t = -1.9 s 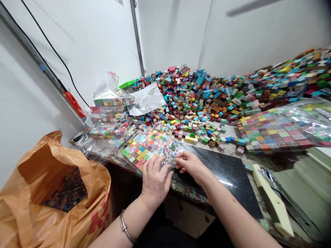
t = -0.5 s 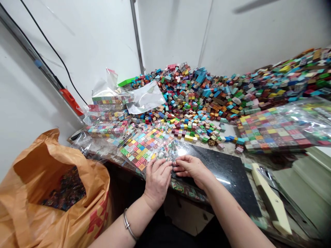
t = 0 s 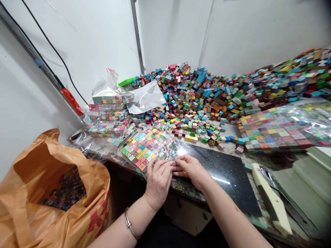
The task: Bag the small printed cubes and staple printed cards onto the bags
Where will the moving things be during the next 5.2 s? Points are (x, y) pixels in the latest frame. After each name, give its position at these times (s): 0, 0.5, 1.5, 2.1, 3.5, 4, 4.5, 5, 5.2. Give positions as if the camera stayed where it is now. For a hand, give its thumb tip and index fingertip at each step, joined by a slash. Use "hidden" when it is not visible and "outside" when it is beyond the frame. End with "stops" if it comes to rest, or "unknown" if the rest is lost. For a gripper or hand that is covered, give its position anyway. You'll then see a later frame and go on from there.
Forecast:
cream stapler: (274, 198) (274, 198) (274, 198) (274, 198) (273, 193) (276, 197) (243, 197) (200, 196) (197, 192)
right hand: (174, 160)/(177, 161) (174, 161)/(176, 160) (174, 156)/(174, 161) (172, 159)/(174, 160) (261, 191)/(274, 184) (272, 198)/(279, 186) unknown

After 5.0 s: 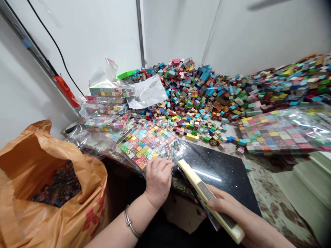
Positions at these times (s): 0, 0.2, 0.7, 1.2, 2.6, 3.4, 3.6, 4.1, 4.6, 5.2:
cream stapler: (207, 198) (203, 194) (201, 189) (194, 182) (191, 176) (196, 175) (196, 173) stops
right hand: (209, 200)/(196, 186) (204, 193)/(192, 180) (204, 190)/(193, 181) (195, 184)/(185, 176) (193, 188)/(192, 185) (202, 183)/(198, 182) (199, 179)/(200, 180) (202, 180)/(201, 179) (199, 181)/(206, 183) (202, 180)/(207, 182)

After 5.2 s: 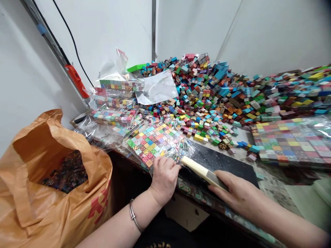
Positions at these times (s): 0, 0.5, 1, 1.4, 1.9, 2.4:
right hand: (211, 184)/(215, 187) (206, 187)/(207, 178) (214, 190)/(210, 184) (198, 184)/(206, 190) (195, 184)/(202, 189) (197, 188)/(203, 190)

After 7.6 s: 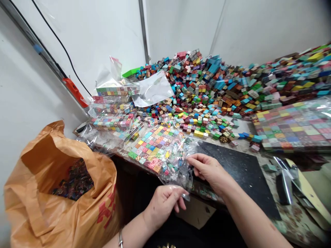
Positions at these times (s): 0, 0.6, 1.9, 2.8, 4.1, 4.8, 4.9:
clear bag of printed cubes: (162, 151) (178, 157) (182, 155) (288, 188) (273, 181) (254, 182) (257, 184)
left hand: (181, 187)/(190, 199) (169, 177)/(174, 171) (164, 175)/(160, 159) (243, 161)/(226, 140) (248, 169)/(234, 138) (241, 170)/(230, 135) (239, 161)/(229, 128)
right hand: (187, 157)/(187, 162) (212, 156)/(207, 157) (205, 141)/(207, 150) outside/(306, 146) (259, 143)/(257, 130) (248, 156)/(236, 160) (245, 155)/(232, 159)

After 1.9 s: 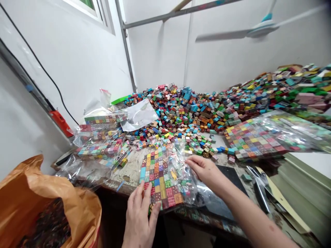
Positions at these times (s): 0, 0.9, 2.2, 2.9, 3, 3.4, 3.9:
clear bag of printed cubes: (168, 178) (236, 191) (225, 184) (220, 188) (221, 189) (230, 182) (228, 182)
left hand: (154, 204)/(149, 185) (211, 177)/(198, 159) (215, 183)/(204, 157) (211, 185)/(201, 155) (206, 177)/(198, 149) (202, 157)/(205, 154) (201, 155)/(205, 155)
right hand: (186, 161)/(189, 169) (261, 155)/(247, 159) (214, 161)/(211, 150) (212, 172)/(206, 176) (210, 171)/(204, 176) (320, 142)/(292, 130) (305, 157)/(285, 158)

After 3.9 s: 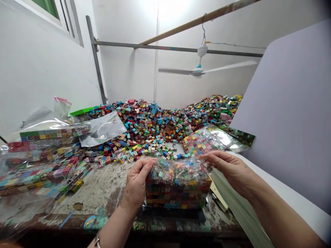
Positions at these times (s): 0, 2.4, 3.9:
clear bag of printed cubes: (178, 183) (188, 175) (188, 175)
left hand: (151, 162)/(156, 162) outside outside
right hand: (207, 155)/(202, 157) outside outside

